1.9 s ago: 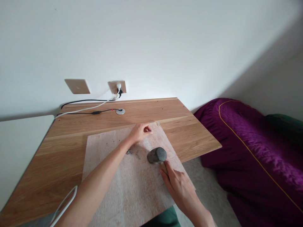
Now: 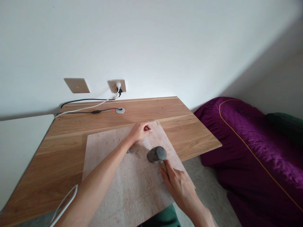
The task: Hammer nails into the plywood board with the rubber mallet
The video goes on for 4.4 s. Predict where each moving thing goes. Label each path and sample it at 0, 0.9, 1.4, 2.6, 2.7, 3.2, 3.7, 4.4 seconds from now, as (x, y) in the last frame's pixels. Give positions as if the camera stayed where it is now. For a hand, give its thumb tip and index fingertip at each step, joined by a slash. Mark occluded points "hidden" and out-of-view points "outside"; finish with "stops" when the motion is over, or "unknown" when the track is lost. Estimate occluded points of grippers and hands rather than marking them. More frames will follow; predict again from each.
rubber mallet with wooden handle: (164, 167) (164, 167) (164, 167) (164, 167) (164, 167) (165, 164) (164, 169) (170, 163)
right hand: (161, 169)/(160, 162) (161, 169)/(160, 162) (161, 169)/(160, 162) (161, 168)/(160, 162) (161, 168)/(160, 163) (161, 168)/(159, 162) (161, 170)/(159, 168) (165, 163)/(167, 167)

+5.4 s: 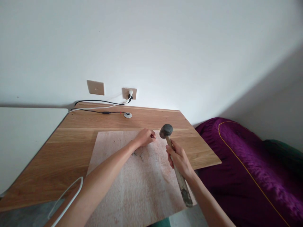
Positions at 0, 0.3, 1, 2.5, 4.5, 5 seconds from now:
rubber mallet with wooden handle: (172, 151) (170, 154) (168, 154) (168, 153) (170, 162) (169, 162)
left hand: (155, 139)/(156, 140) (155, 139)/(156, 140) (156, 139)/(156, 139) (156, 142)/(157, 134) (143, 163)/(143, 154) (145, 145)/(144, 146)
right hand: (166, 146)/(168, 150) (164, 147)/(163, 148) (163, 146)/(162, 147) (162, 146)/(160, 144) (164, 154)/(164, 154) unknown

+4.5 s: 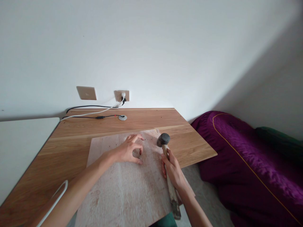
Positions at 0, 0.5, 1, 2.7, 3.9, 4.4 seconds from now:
small metal nail: hidden (140, 145) (146, 133) (145, 137) stops
left hand: (141, 165)/(140, 156) (141, 147)/(141, 147) (144, 136)/(147, 135) (143, 138)/(146, 139) (140, 138)/(146, 139) (144, 139)/(146, 137)

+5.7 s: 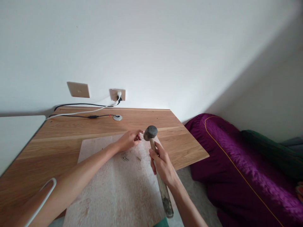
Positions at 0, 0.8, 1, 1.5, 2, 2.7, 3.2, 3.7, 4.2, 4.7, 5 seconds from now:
left hand: (140, 141)/(145, 136) (140, 141)/(144, 136) (140, 142)/(144, 138) (141, 141)/(143, 137) (140, 140)/(140, 141) (142, 142)/(141, 141) (141, 143)/(142, 140) (141, 141)/(140, 142) (142, 141)/(141, 141) (141, 140)/(141, 142) (142, 144)/(142, 139)

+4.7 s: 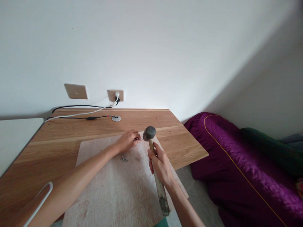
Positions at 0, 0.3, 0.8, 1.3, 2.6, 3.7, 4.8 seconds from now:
small metal nail: (138, 159) (138, 159) (138, 159) (138, 159) hidden (133, 139) (134, 141)
right hand: (148, 149)/(148, 150) (146, 148)/(145, 148) (148, 147)/(149, 150) (145, 150)/(146, 151) (150, 154)/(152, 158) stops

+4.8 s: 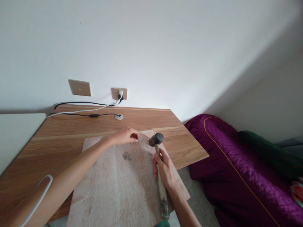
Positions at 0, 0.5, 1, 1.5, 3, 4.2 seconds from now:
rubber mallet with wooden handle: (159, 160) (159, 160) (158, 160) (162, 159) (151, 156) (150, 156)
right hand: (154, 153)/(155, 158) (154, 154)/(155, 157) (154, 154)/(155, 158) (157, 150)/(156, 152) (144, 149)/(146, 151) (144, 150)/(143, 148)

